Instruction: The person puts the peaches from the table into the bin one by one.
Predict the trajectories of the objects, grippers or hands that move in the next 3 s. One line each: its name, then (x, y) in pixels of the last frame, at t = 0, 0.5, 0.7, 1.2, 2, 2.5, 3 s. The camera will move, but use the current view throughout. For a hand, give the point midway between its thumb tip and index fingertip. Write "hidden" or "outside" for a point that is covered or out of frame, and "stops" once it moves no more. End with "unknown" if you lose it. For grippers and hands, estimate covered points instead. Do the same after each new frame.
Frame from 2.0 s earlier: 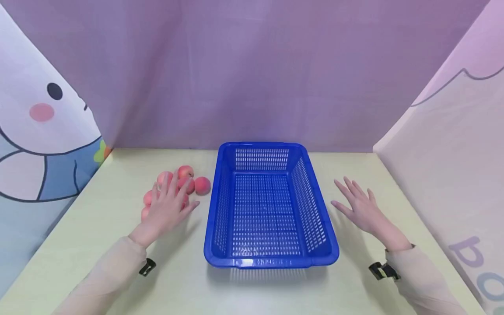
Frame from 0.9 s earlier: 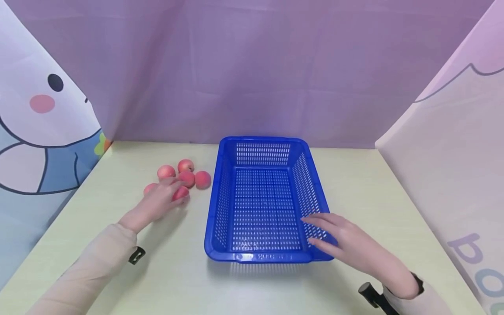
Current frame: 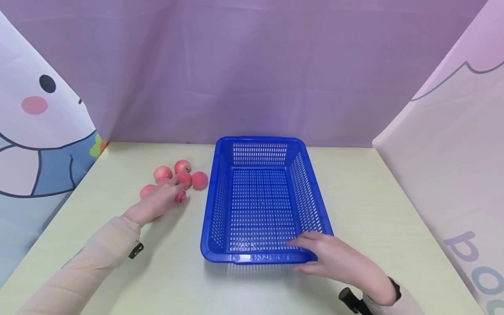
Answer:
pink peach: (178, 195) (178, 196) (177, 196) (177, 195) (186, 177) (211, 159) (243, 149)
left hand: (183, 197) (186, 193) (186, 192) (186, 189) (189, 178) (214, 160) (246, 149)

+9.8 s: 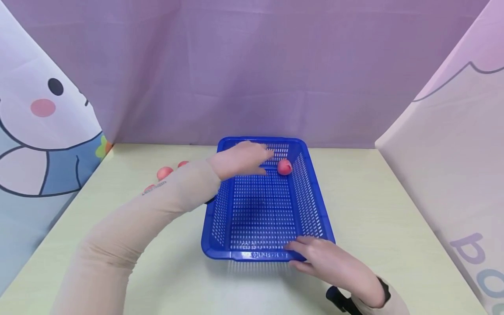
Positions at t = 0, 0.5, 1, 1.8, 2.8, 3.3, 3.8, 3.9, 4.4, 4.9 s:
pink peach: hidden hidden (152, 212) (152, 212) (153, 211) (153, 210) (153, 209) (153, 208) (158, 204) (166, 192)
left hand: (269, 166) (239, 164) (203, 174) (162, 203) (158, 209) (155, 202) (156, 210) (155, 211) (160, 206) (172, 190)

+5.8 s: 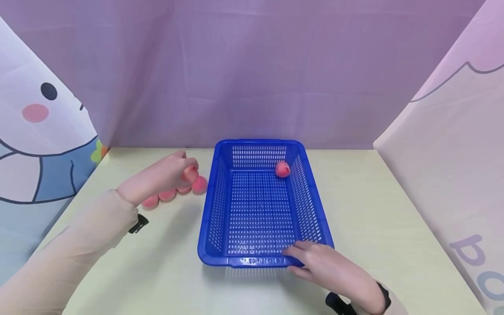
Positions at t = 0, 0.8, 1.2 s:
pink peach: (190, 174) (229, 162) (252, 160)
left hand: (195, 175) (230, 164) (255, 162)

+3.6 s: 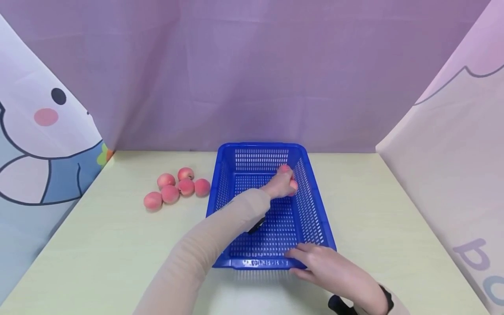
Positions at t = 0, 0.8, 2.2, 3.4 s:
left hand: (292, 186) (291, 183) (292, 185) (286, 177)

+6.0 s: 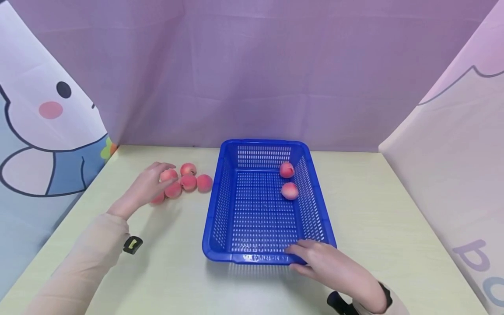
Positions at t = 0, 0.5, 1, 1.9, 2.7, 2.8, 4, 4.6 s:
pink peach: (157, 196) (157, 196) (157, 196) (156, 195) (155, 197) (155, 197) (164, 186) (183, 171)
left hand: (172, 173) (163, 180) (160, 187) (160, 192) (158, 194) (157, 195) (169, 184) (185, 170)

